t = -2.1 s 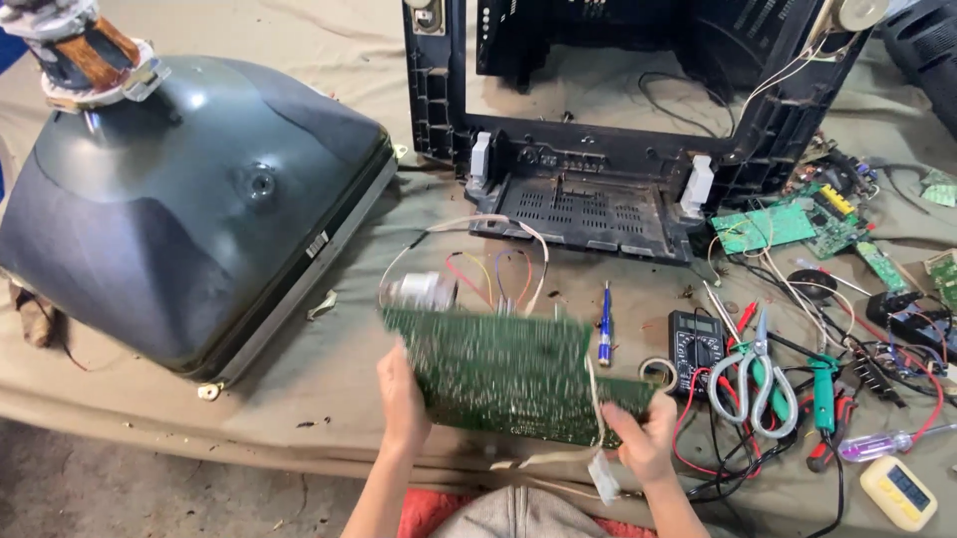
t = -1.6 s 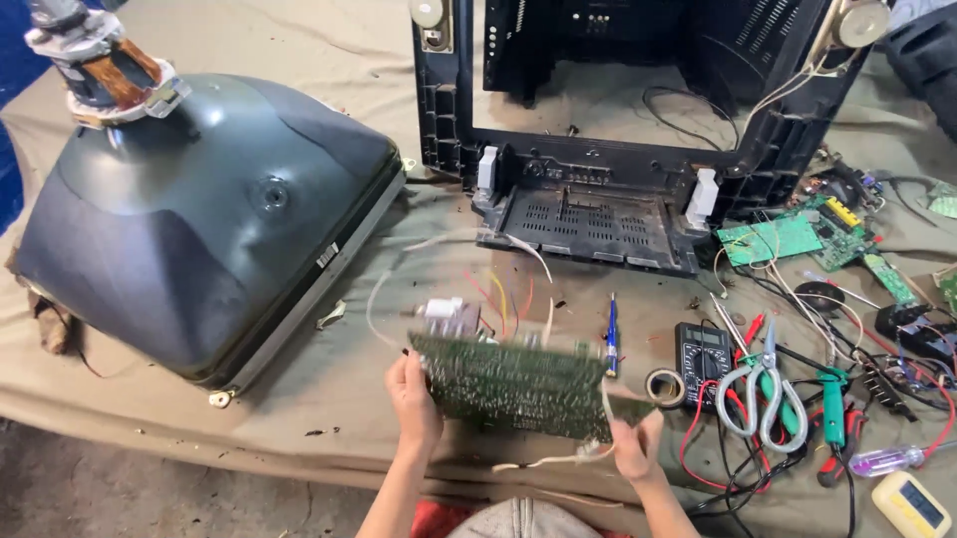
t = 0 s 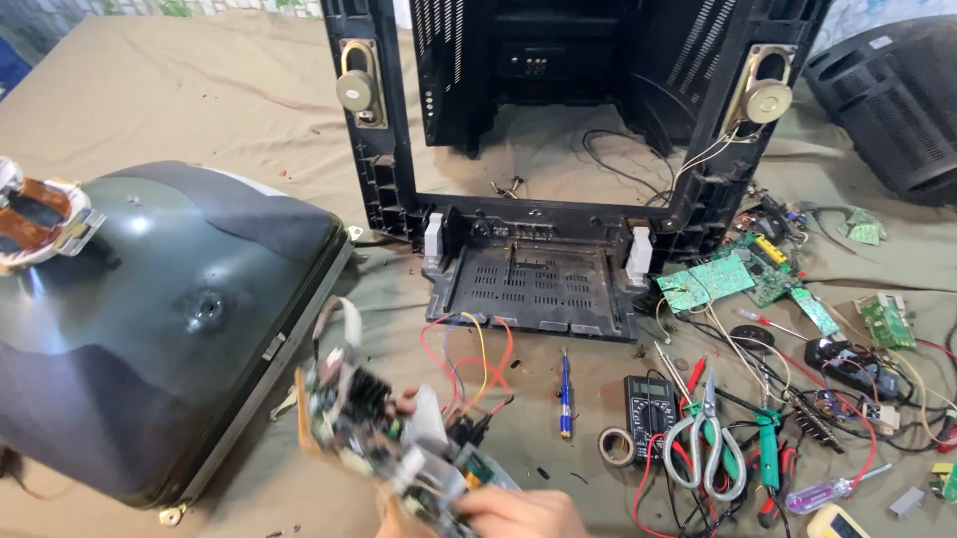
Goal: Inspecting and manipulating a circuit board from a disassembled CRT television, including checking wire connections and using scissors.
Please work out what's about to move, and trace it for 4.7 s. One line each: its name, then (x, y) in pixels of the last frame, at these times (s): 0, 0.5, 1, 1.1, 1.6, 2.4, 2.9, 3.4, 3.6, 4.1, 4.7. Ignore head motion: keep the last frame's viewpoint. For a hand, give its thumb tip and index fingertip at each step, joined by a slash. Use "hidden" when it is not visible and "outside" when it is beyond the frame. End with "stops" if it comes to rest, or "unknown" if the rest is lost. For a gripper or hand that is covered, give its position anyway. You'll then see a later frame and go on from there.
TV main circuit board with attached wires: (407, 456) (339, 465) (388, 437) (394, 434) (456, 380) (508, 327) (504, 318) (523, 339) (521, 367) (513, 341) (513, 348)
right hand: (467, 526)/(464, 528) outside/(367, 510) (489, 369)/(479, 313) (485, 360)/(461, 319) (533, 325)/(528, 317) (580, 266)/(581, 244) (585, 274)/(583, 257) (617, 341)/(629, 311) (606, 355)/(615, 332) (582, 325)/(592, 304) (564, 279)/(566, 267)

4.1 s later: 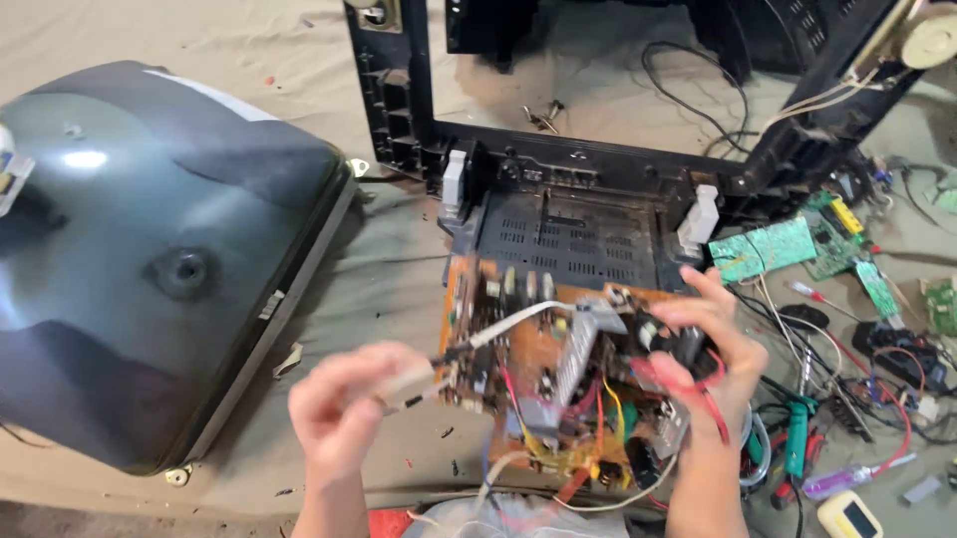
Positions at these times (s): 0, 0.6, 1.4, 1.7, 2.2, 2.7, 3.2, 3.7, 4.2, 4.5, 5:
TV main circuit board with attached wires: (565, 374) (556, 360) (567, 385) (571, 387) (553, 371) (557, 371) (559, 371) (555, 369) (560, 362) (578, 359) (587, 375)
left hand: (380, 392)/(393, 356) (520, 468)/(533, 410) (552, 484)/(570, 477) (527, 492)/(572, 482) (518, 473)/(539, 464) (517, 480)/(549, 468) (527, 477)/(554, 463) (523, 470)/(551, 459) (543, 450)/(561, 439) (568, 442)/(583, 433) (579, 437)/(590, 432)
right hand: (651, 353)/(664, 323) (623, 275)/(624, 256) (633, 285)/(628, 269) (633, 294)/(624, 282) (635, 283)/(632, 268) (634, 287)/(631, 270) (633, 288)/(627, 271) (631, 285)/(626, 270) (626, 281)/(622, 256) (722, 310)/(715, 279) (678, 410)/(644, 381)

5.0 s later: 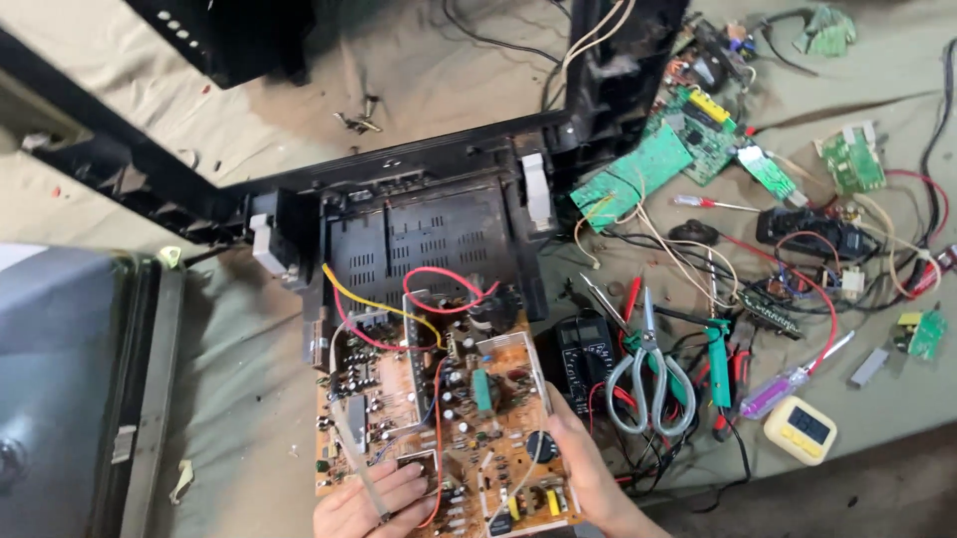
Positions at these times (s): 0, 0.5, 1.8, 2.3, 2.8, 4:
TV main circuit board with attached wires: (441, 418) (447, 418) (418, 396) (418, 394) (406, 400) (391, 400)
left hand: (430, 506)/(439, 496) (439, 512)/(449, 491) (223, 437)/(197, 401) (244, 446)/(249, 344) (265, 459)/(232, 362) (254, 464)/(258, 365)
right hand: (552, 411)/(528, 379) (543, 421)/(531, 377) (525, 386)/(499, 349) (550, 369)/(517, 355) (546, 372)/(516, 352) (488, 507)/(515, 349)

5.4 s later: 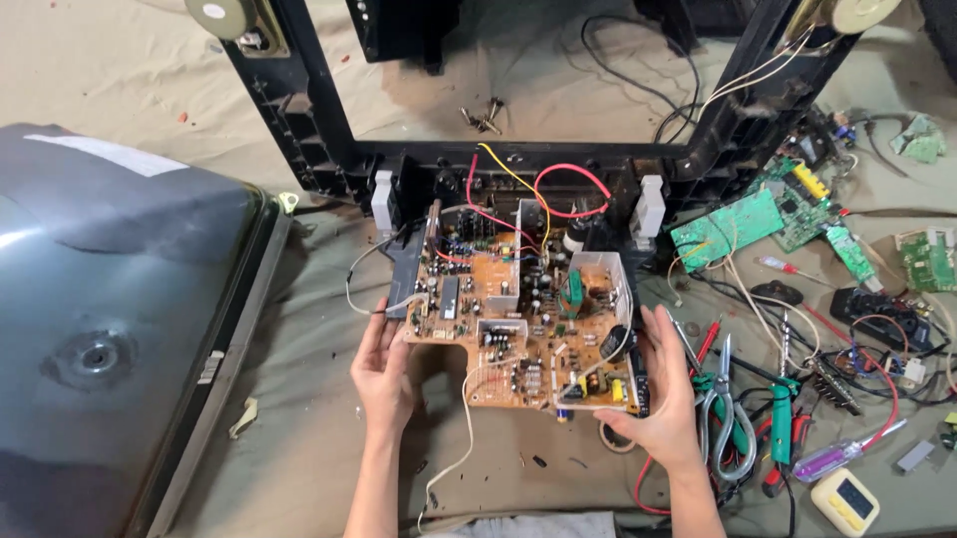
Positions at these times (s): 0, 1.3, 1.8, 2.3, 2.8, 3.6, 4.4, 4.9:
TV main circuit board with attached wires: (523, 311) (522, 314) (523, 309) (526, 290) (525, 279) (518, 286) (507, 316) (509, 325)
left hand: (405, 341)/(381, 308) (423, 418)/(439, 426) (426, 346)/(375, 301) (412, 320)/(389, 280) (413, 308)/(388, 276) (403, 300)/(411, 278) (393, 325)/(396, 300) (435, 354)/(392, 298)
right hand: (599, 406)/(657, 311) (598, 418)/(654, 306) (602, 413)/(658, 302) (599, 392)/(662, 295) (624, 369)/(663, 293) (626, 352)/(639, 293) (580, 384)/(637, 319) (549, 432)/(621, 327)

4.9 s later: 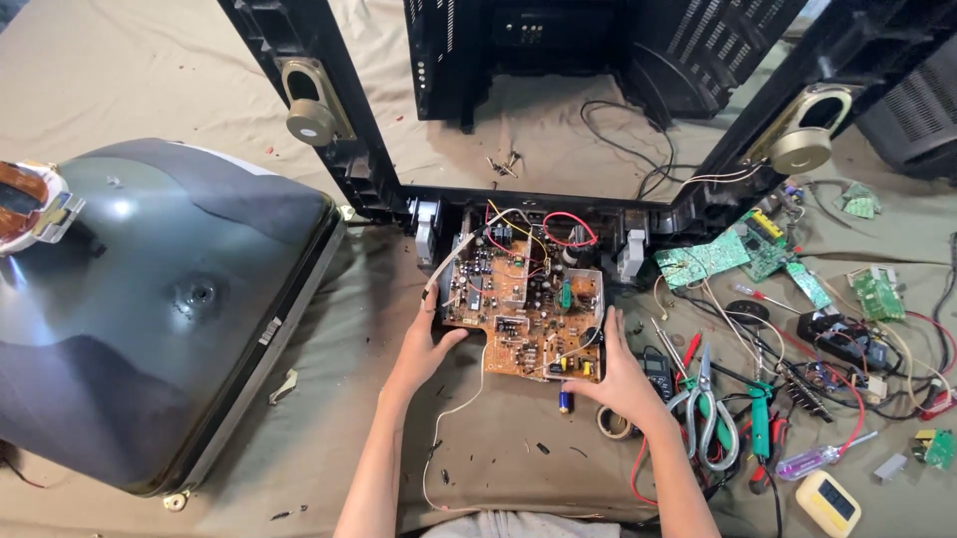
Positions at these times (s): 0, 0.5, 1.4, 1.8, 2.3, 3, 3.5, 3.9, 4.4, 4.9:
TV main circuit board with attached wires: (526, 303) (528, 298) (528, 291) (529, 290) (530, 288) (543, 276) (540, 286) stops
left hand: (463, 328)/(432, 280) (465, 323)/(438, 278) (520, 379)/(462, 296) (515, 372)/(450, 287) (515, 371)/(454, 282) (525, 331)/(524, 308) (590, 373)/(617, 325) (621, 357)/(620, 314) (624, 350)/(627, 312) (539, 368)/(575, 331)
right hand: (558, 390)/(616, 307) (561, 379)/(623, 295) (528, 371)/(565, 294) (510, 360)/(511, 301) (506, 360)/(507, 299) (587, 316)/(602, 280) (620, 328)/(624, 298) (626, 330)/(635, 293) (622, 331)/(618, 302) (623, 322)/(625, 296)

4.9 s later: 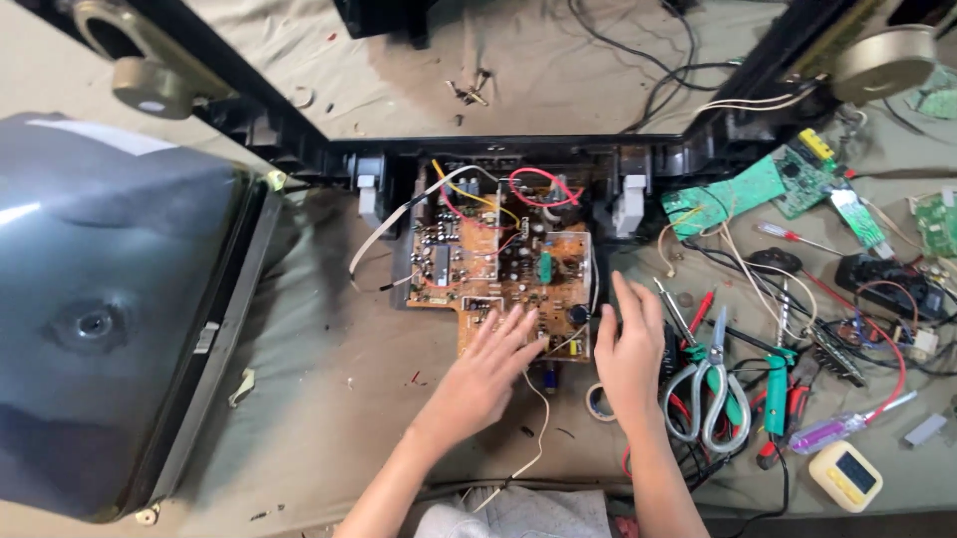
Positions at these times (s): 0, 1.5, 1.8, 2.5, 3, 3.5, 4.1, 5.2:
left hand: (507, 371)/(544, 335) (391, 332)/(390, 295) (389, 330)/(390, 297) (423, 325)/(387, 279) (418, 324)/(390, 284) (429, 307)/(431, 300) (427, 298)/(437, 301) (433, 277)/(435, 275)
right hand: (610, 306)/(613, 273) (455, 356)/(433, 300) (449, 364)/(434, 305) (465, 301)/(477, 279) (463, 302)/(471, 278) (476, 303)/(469, 281) (481, 298)/(472, 278) (461, 275)/(460, 270)

